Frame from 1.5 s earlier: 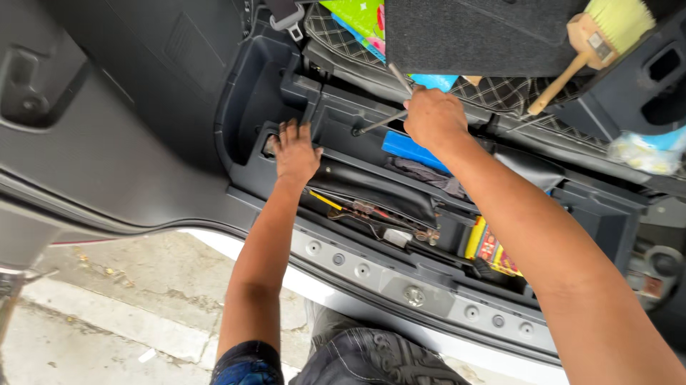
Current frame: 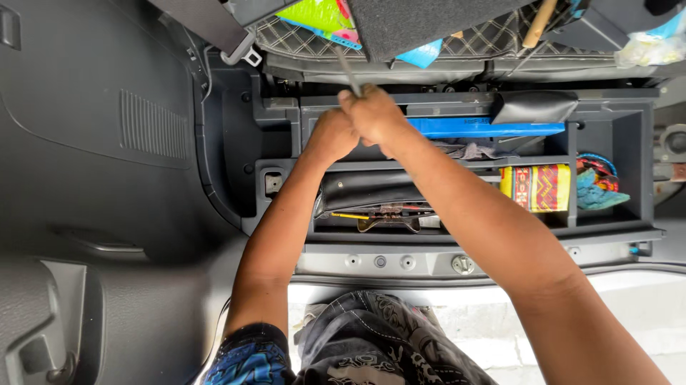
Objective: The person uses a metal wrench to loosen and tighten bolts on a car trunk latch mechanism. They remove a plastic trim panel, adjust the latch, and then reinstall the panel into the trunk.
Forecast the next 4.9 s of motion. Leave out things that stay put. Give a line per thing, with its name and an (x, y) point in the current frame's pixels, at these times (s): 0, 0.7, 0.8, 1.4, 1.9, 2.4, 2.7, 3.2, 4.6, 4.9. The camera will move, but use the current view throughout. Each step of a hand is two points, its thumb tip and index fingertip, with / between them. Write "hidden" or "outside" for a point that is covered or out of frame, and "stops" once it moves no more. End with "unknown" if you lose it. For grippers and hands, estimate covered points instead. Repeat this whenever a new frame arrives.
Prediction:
metal T-handle socket wrench: (354, 86) (352, 105) (359, 120) (361, 113) (362, 111) (362, 106) (359, 86) (361, 41) (379, 104) (371, 120)
left hand: (363, 123)/(361, 122) (353, 115)/(352, 108) (357, 114)/(351, 112) (363, 110)/(363, 102) (366, 105)/(360, 90) (362, 106)/(359, 102) (364, 102)/(353, 79) (402, 130)/(362, 85) (356, 51)/(369, 50) (390, 78)/(384, 59)
right hand: (343, 92)/(354, 103) (356, 110)/(368, 77) (356, 113)/(337, 78) (367, 110)/(349, 101) (353, 102)/(330, 67) (361, 106)/(360, 81) (348, 71)/(370, 92) (341, 62)/(351, 72) (479, 163)/(470, 162) (478, 170)/(468, 170)

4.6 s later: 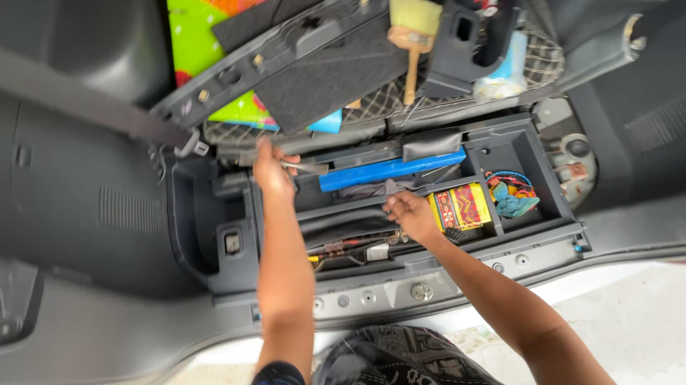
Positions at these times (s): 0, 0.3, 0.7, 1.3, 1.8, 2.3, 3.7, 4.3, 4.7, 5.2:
metal T-handle socket wrench: (298, 167) (288, 178) (279, 169) (284, 156) (289, 163) (282, 180) (302, 178) (287, 185) (475, 146) (546, 152)
left hand: (269, 133)/(283, 131) (294, 146)/(289, 135) (273, 144)/(280, 143) (282, 142)/(293, 140) (303, 150)/(287, 130) (280, 158)/(279, 146) (267, 141)/(276, 139) (297, 198)/(295, 202) (307, 199)/(302, 192) (373, 186)/(352, 178)
right hand: (389, 198)/(384, 199) (390, 203)/(386, 205) (378, 214)/(375, 214) (380, 221)/(377, 222) (369, 231)/(367, 233) (362, 226)/(362, 229) (280, 175)/(272, 166) (276, 172)/(279, 166) (501, 157)/(484, 148) (582, 162)/(582, 149)

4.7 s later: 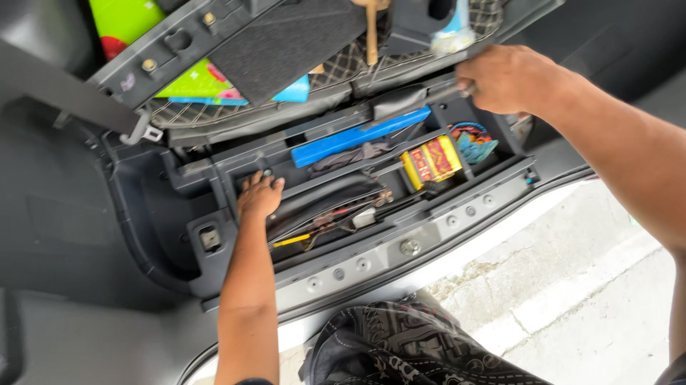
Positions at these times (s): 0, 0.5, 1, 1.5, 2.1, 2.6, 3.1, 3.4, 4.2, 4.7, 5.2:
metal T-handle socket wrench: (459, 89) (502, 97) (482, 91) (467, 82) (481, 70) (470, 80) (474, 77) (499, 57) (483, 69) (474, 70) (473, 75)
left hand: (282, 178)/(273, 173) (347, 155)/(324, 150) (382, 144)/(368, 144) stops
right hand: (486, 95)/(466, 90) (533, 102)/(531, 91) (512, 87)/(505, 85) (488, 68)/(480, 67) (502, 69)/(505, 51) (486, 72)/(491, 54) (483, 58)/(491, 55) (502, 48)/(491, 33) (512, 49)/(486, 48) (497, 57)/(497, 46) (487, 73)/(488, 53)

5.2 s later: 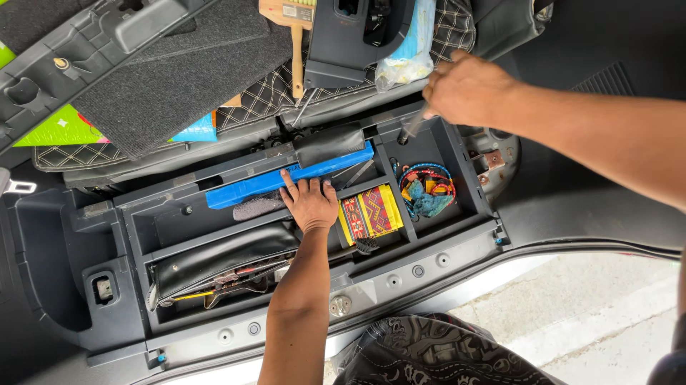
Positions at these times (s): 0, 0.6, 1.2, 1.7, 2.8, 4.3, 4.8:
metal T-handle socket wrench: (418, 118) (427, 118) (421, 118) (418, 121) outside (377, 237) (377, 237)
dark gray plastic side trim tray: (356, 32) (356, 32) (356, 32) (356, 32) (356, 32) (356, 32) outside
left hand: (326, 183)/(316, 181) (327, 183)/(317, 181) (326, 183)/(315, 181) (324, 184)/(315, 183) (336, 183)/(322, 176) (334, 243)/(326, 250) (330, 249)/(322, 258)
right hand: (434, 117)/(440, 90) (433, 84)/(458, 101) (443, 117)/(448, 93) (415, 106)/(440, 97) outside (405, 116)/(401, 127) (370, 27)/(369, 39)

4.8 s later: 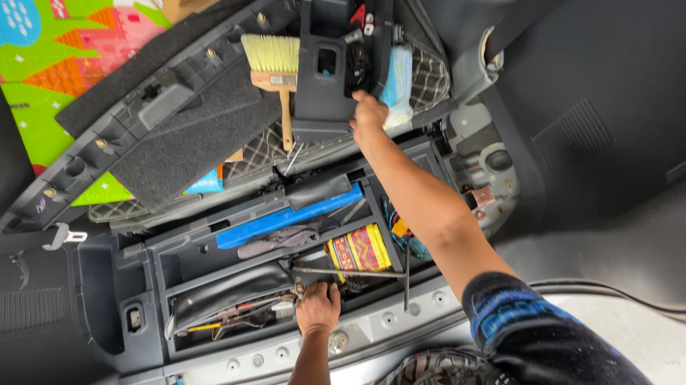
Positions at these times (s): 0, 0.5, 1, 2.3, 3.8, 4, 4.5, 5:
dark gray plastic side trim tray: (341, 62) (392, 159) (510, 261) (499, 175) (493, 174) (493, 169) (486, 167) (486, 169)
right hand: (353, 85)/(356, 93) (446, 210)/(444, 217) (546, 319)/(541, 321) (500, 232)/(525, 212) (459, 218)/(505, 166) (459, 218)/(499, 164) (457, 215)/(492, 160) (456, 213)/(477, 165)

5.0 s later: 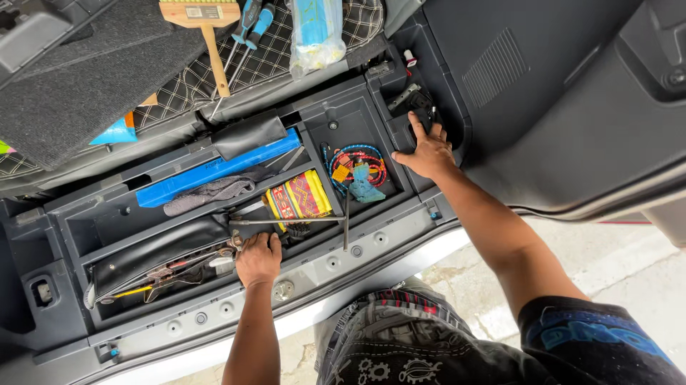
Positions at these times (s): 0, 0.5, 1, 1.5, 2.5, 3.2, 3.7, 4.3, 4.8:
dark gray plastic side trim tray: (420, 112) (417, 109) (424, 94) (419, 117) stops
left hand: (274, 235)/(268, 243) (270, 236)/(266, 243) (271, 240)/(267, 248) (270, 246)/(266, 254) (268, 237)/(261, 244) (280, 226)/(271, 227) (292, 227)/(269, 223) stops
right hand: (394, 159)/(413, 110) (384, 119)/(412, 101) (390, 25)/(419, 6) (428, 16)/(424, 29) (440, 145)/(430, 159) (424, 245)/(426, 257) (417, 195)/(404, 216) (433, 159)/(428, 177) (425, 150)/(423, 160)

